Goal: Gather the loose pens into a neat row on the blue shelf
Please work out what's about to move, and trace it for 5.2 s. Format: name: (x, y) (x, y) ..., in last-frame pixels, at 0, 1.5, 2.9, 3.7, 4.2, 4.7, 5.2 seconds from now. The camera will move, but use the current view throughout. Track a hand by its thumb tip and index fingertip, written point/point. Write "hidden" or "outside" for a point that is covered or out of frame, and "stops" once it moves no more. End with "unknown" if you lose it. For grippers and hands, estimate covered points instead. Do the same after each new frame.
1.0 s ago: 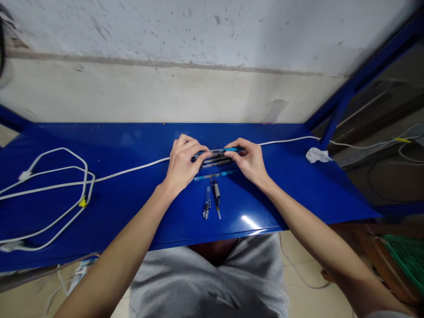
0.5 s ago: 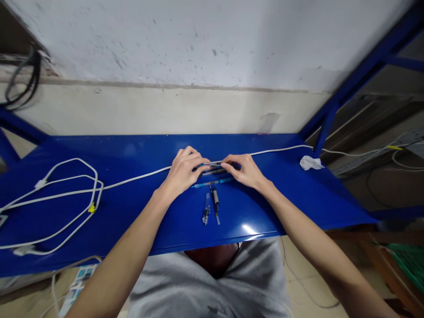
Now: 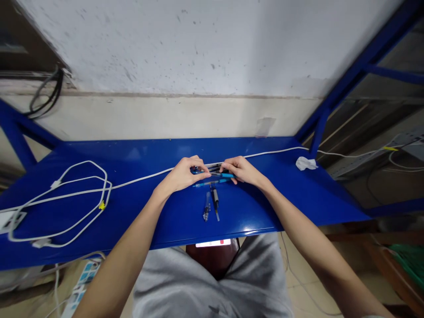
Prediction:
clear pen barrel: (207, 206) (207, 206) (207, 206) (207, 206) (205, 209) (188, 170) (195, 157)
left hand: (212, 175)/(210, 176) (209, 183)/(203, 181) (198, 173)/(193, 176) (204, 189)/(198, 200) (209, 191)/(200, 200) (195, 158)/(188, 163) (198, 155)/(196, 160)
right hand: (221, 165)/(220, 174) (220, 180)/(220, 175) (217, 183)/(226, 179) (215, 175)/(224, 179) (211, 185)/(223, 189) (205, 193)/(221, 195) (211, 177)/(222, 187)

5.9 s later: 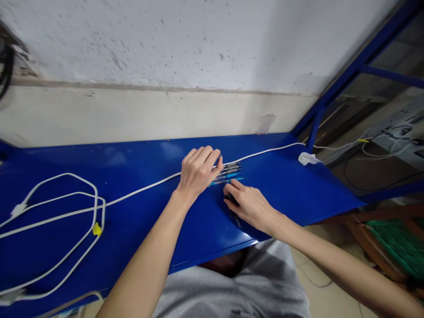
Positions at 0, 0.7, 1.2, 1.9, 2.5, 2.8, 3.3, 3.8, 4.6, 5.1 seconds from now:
clear pen barrel: hidden hidden hidden hidden hidden (215, 160) hidden hidden hidden (207, 155)
thin pen refill: (237, 220) hidden hidden (235, 154) (242, 149) (239, 148) (228, 156) (227, 159) (221, 153) (217, 149)
left hand: (219, 158)/(219, 157) (221, 158)/(219, 160) (219, 158)/(219, 159) (218, 161)/(227, 152) (225, 163)/(228, 157) (221, 161)/(226, 156) (216, 160)/(220, 158) (217, 162)/(222, 163) (222, 165)/(225, 166) (211, 153)/(213, 149)
right hand: (227, 199)/(227, 197) (237, 193)/(234, 195) (241, 186)/(236, 186) (240, 143)/(241, 139) (240, 143)/(243, 144) (246, 139)/(249, 140) (231, 154)/(228, 156) (231, 157)/(229, 163) (228, 162)/(227, 167) (231, 216)/(224, 209)

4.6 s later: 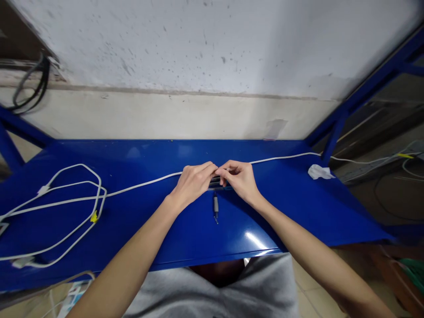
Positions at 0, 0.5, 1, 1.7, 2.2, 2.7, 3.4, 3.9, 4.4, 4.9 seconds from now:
clear pen barrel: hidden (201, 160) (206, 166) hidden hidden (186, 174) (187, 176) (194, 174) stops
grey pen grip section: (215, 205) (215, 205) (215, 205) (215, 205) (215, 205) (222, 204) (227, 159) stops
left hand: (215, 171)/(219, 173) (203, 159)/(208, 154) (208, 165)/(212, 166) (209, 167)/(213, 169) (225, 177)/(220, 175) (215, 168)/(216, 168) (210, 168)/(212, 170) (213, 168)/(215, 172) stops
right hand: (217, 169)/(219, 174) (215, 226)/(211, 217) (212, 222)/(210, 216) (222, 166)/(222, 164) (219, 174)/(225, 176) (209, 205)/(216, 204) (223, 158)/(229, 155) (227, 159)/(228, 157) (222, 164)/(223, 161) (224, 161)/(226, 161)

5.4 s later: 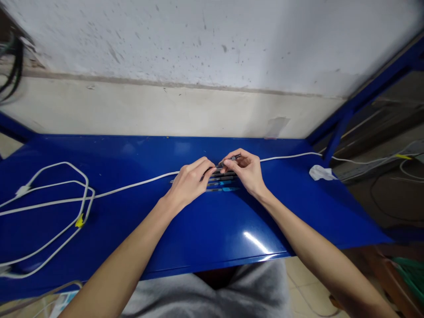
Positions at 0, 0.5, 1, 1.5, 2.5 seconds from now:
clear pen barrel: (193, 175) (195, 174) (192, 169) (193, 165) (209, 166)
left hand: (213, 168)/(215, 171) (213, 169)/(217, 168) (214, 181)/(235, 156) (220, 193)/(238, 163) (215, 169)/(214, 169)
right hand: (223, 161)/(225, 160) (223, 162)/(224, 159) (215, 178)/(210, 178) (213, 171)/(209, 182) (223, 165)/(223, 166)

